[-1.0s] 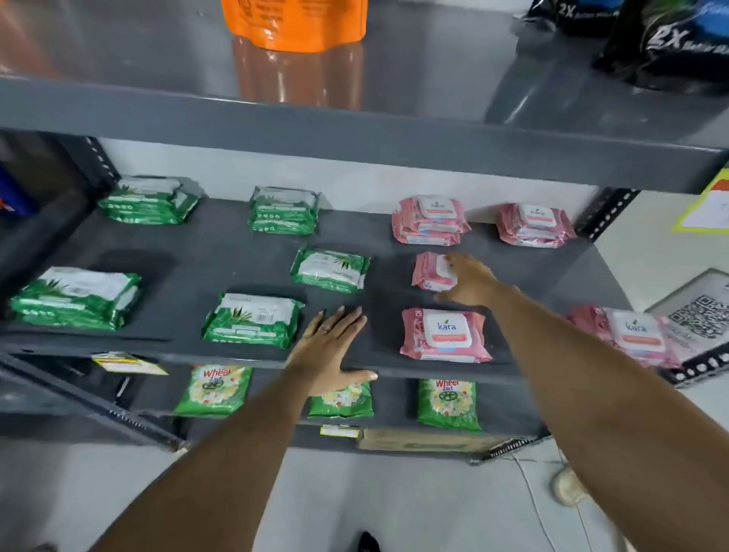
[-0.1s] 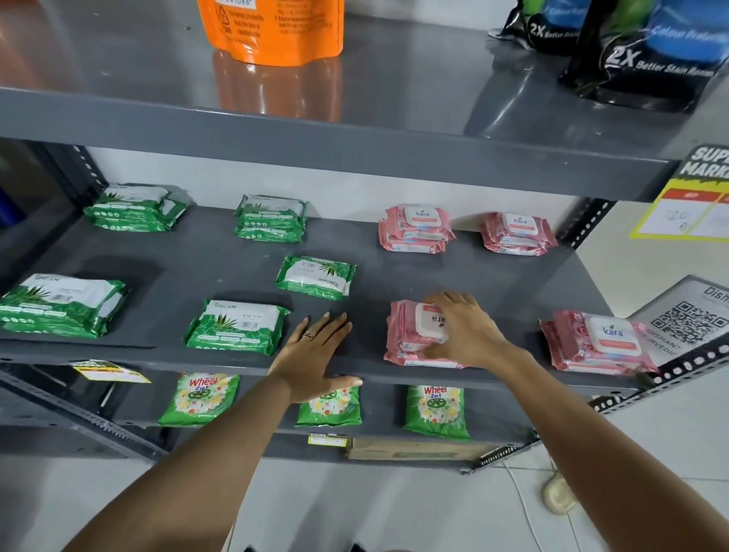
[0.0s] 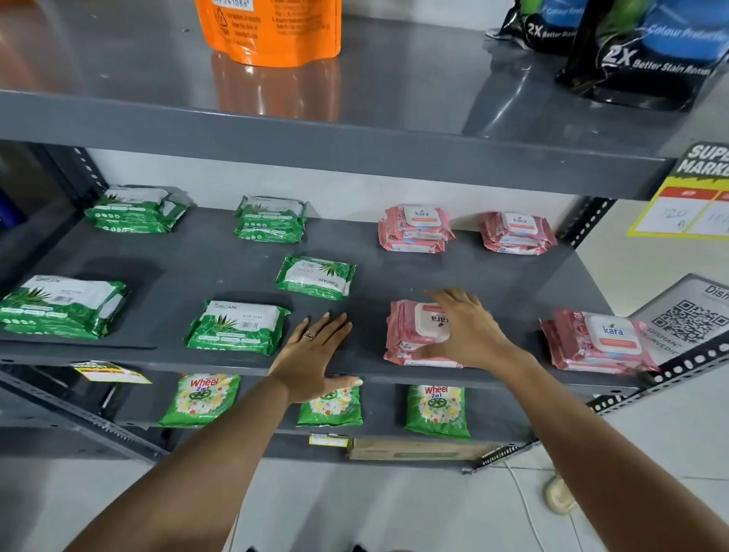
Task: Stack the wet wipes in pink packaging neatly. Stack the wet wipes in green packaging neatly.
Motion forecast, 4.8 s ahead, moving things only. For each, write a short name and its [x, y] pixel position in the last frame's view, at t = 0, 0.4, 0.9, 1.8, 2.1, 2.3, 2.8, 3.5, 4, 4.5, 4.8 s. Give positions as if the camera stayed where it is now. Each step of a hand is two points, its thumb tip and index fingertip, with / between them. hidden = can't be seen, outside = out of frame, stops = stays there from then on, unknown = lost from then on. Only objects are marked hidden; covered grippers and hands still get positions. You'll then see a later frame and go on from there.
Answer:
green aloe wet wipes pack: [316, 277] [316, 277] [316, 277] [316, 277] [316, 277] [316, 277] [316, 277] [316, 277] [309, 278] [230, 318] [221, 316]
left hand: [360, 377]/[349, 319] [359, 376]/[349, 319] [360, 377]/[350, 319] [359, 377]/[349, 322] [358, 376]/[349, 320] [358, 376]/[350, 321] [360, 376]/[350, 320] [275, 350]/[262, 309] [194, 373]/[181, 295] stops
right hand: [412, 354]/[428, 296] [411, 340]/[420, 315] [418, 341]/[428, 305] [421, 341]/[422, 295] [429, 350]/[426, 295] [436, 357]/[425, 303] [438, 359]/[425, 304] [351, 285]/[354, 244] [311, 306]/[325, 271] [231, 347]/[243, 299] [218, 335]/[234, 288]

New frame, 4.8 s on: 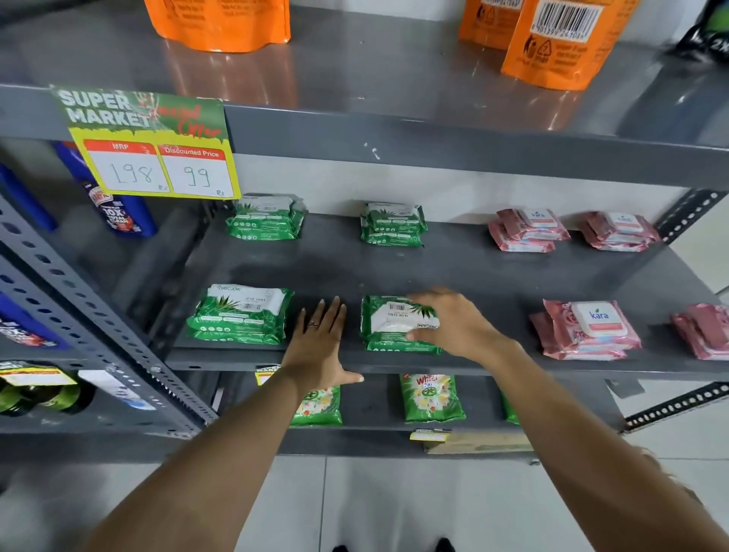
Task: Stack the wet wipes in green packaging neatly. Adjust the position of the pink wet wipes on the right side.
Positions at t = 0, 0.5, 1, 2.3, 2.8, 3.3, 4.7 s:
right hand: [409, 336]/[408, 292] [380, 324]/[405, 308] [378, 320]/[407, 306] [410, 341]/[401, 293] [401, 343]/[386, 292] [404, 338]/[388, 293] [573, 323]/[589, 306]

